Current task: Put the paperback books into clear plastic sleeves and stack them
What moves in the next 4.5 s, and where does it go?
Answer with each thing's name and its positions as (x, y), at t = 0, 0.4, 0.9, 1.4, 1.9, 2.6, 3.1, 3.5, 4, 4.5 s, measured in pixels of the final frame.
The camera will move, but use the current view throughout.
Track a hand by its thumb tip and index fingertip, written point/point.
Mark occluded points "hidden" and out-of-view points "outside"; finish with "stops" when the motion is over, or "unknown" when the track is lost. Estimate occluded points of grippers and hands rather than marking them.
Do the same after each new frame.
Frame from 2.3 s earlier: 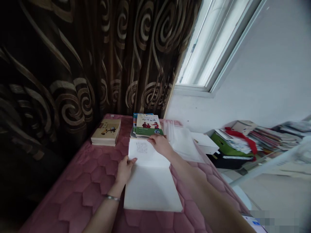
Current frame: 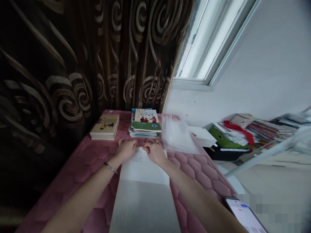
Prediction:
left hand: (135, 145)/(137, 148) (134, 146)/(135, 148) (133, 146)/(136, 149) (133, 146)/(135, 149) (128, 148)/(124, 153) (145, 176)/(145, 165) (132, 178)/(129, 167) (132, 179)/(129, 167) (132, 178)/(130, 176) (132, 178)/(130, 170)
right hand: (144, 148)/(144, 150) (140, 147)/(140, 148) (157, 148)/(163, 153) (160, 146)/(164, 152) (159, 147)/(164, 155) (158, 153)/(157, 152) (142, 162)/(140, 160) (122, 156)/(130, 156) (121, 161)/(128, 161) (125, 154)/(131, 154)

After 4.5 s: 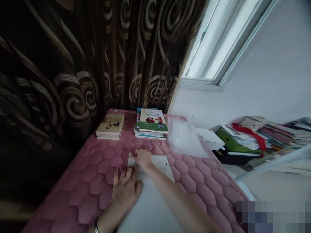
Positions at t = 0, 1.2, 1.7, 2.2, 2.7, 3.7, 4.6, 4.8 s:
left hand: (138, 180)/(136, 171) (160, 167)/(155, 154) (160, 168)/(158, 158) (167, 176)/(166, 177) (168, 182)/(168, 173) (168, 183)/(167, 174) (132, 158)/(133, 153) (133, 159)/(134, 152)
right hand: (130, 154)/(136, 154) (167, 158)/(165, 154) (169, 157)/(167, 155) (165, 159)/(168, 157) (167, 164)/(171, 163) (164, 157)/(162, 156) (162, 164)/(158, 159) (148, 161)/(147, 154)

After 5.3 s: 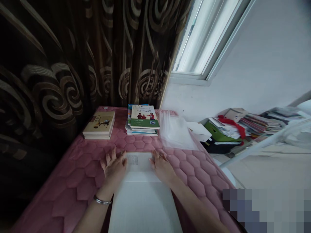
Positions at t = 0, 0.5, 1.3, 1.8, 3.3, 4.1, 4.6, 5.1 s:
tan illustrated paperback book: (142, 184) (143, 185) (143, 189) (147, 179) (138, 170) stops
left hand: (124, 159)/(124, 152) (124, 159)/(120, 151) (153, 230)/(153, 214) unknown
right hand: (151, 159)/(151, 152) (153, 158)/(159, 152) (141, 152)/(142, 152) (152, 144)/(156, 148) unknown

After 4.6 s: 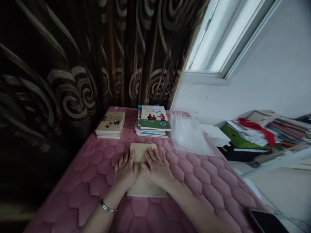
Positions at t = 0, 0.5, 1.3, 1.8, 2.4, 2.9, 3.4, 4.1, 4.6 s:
left hand: (133, 163)/(132, 151) (130, 161)/(129, 152) (129, 154)/(130, 155) (130, 156)/(134, 160) (132, 161)/(133, 157) (141, 164)/(145, 153) (138, 162)/(137, 152) (134, 166)/(130, 163) (140, 161)/(136, 162)
right hand: (142, 164)/(144, 152) (154, 160)/(154, 151) (156, 152)/(155, 149) unknown

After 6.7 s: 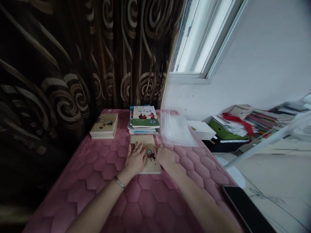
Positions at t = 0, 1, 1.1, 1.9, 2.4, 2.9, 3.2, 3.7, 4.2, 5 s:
left hand: (144, 155)/(147, 148) (131, 157)/(129, 150) (130, 158)/(127, 150) (128, 157)/(127, 150) (128, 157)/(128, 152) (129, 157)/(129, 155) (128, 157)/(130, 156) (131, 164)/(133, 160) (139, 172)/(141, 167) (140, 171)/(140, 168)

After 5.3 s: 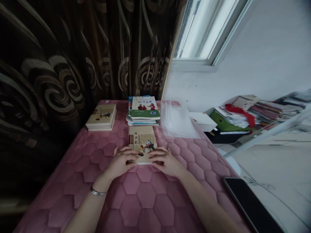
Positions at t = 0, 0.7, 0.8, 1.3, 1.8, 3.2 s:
left hand: (135, 164)/(139, 160) (128, 164)/(135, 152) (128, 165)/(135, 153) (136, 168)/(140, 158) (137, 164)/(139, 160) (126, 157)/(130, 150)
right hand: (151, 163)/(148, 162) (160, 163)/(154, 160) (160, 163)/(154, 160) (152, 166)/(150, 159) (143, 164)/(144, 158) (163, 159)/(156, 153)

